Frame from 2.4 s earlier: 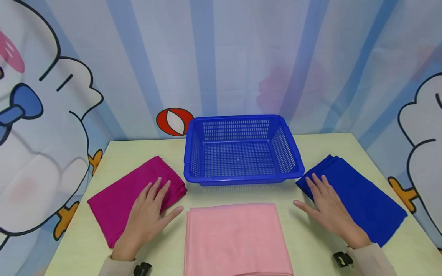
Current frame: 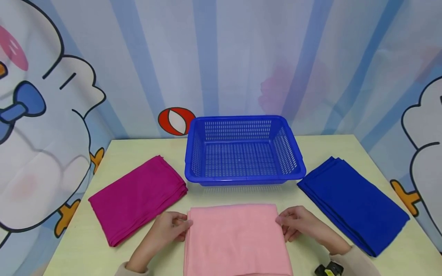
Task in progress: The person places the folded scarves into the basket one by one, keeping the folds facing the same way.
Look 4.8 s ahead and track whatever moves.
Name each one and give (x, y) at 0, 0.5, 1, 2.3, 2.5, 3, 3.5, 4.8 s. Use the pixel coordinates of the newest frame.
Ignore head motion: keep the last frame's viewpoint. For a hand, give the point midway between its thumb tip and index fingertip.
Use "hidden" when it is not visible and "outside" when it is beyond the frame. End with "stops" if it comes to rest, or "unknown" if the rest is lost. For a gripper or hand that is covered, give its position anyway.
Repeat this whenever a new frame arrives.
left hand: (193, 214) (196, 221) (195, 226) (198, 225) (200, 225) (202, 223) (202, 222) (201, 213)

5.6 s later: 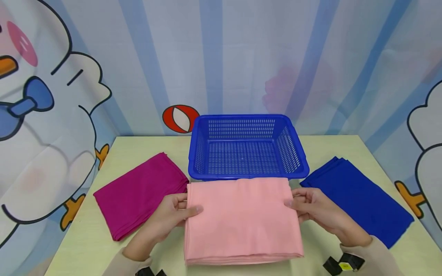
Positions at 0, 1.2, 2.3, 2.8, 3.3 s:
pink folded scarf: (242, 218) (245, 183) (246, 159) (244, 151) (244, 146)
left hand: (202, 197) (205, 164) (208, 144) (207, 138) (209, 133)
right hand: (278, 196) (280, 166) (281, 143) (277, 137) (277, 131)

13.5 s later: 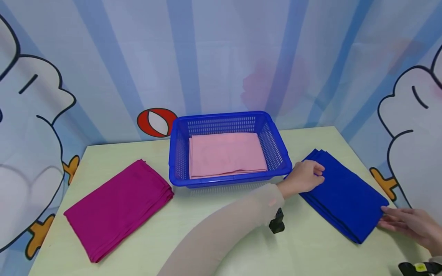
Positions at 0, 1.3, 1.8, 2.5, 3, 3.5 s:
left hand: (316, 171) (299, 167) unknown

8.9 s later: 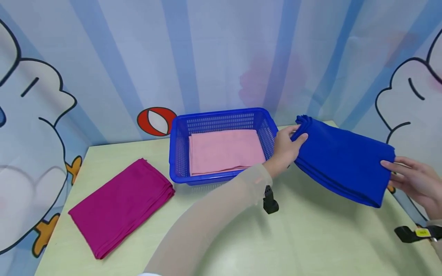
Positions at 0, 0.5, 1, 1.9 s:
blue folded scarf: (343, 159) (327, 155) (308, 146) (268, 134)
left hand: (297, 130) (283, 127) (264, 123) (226, 118)

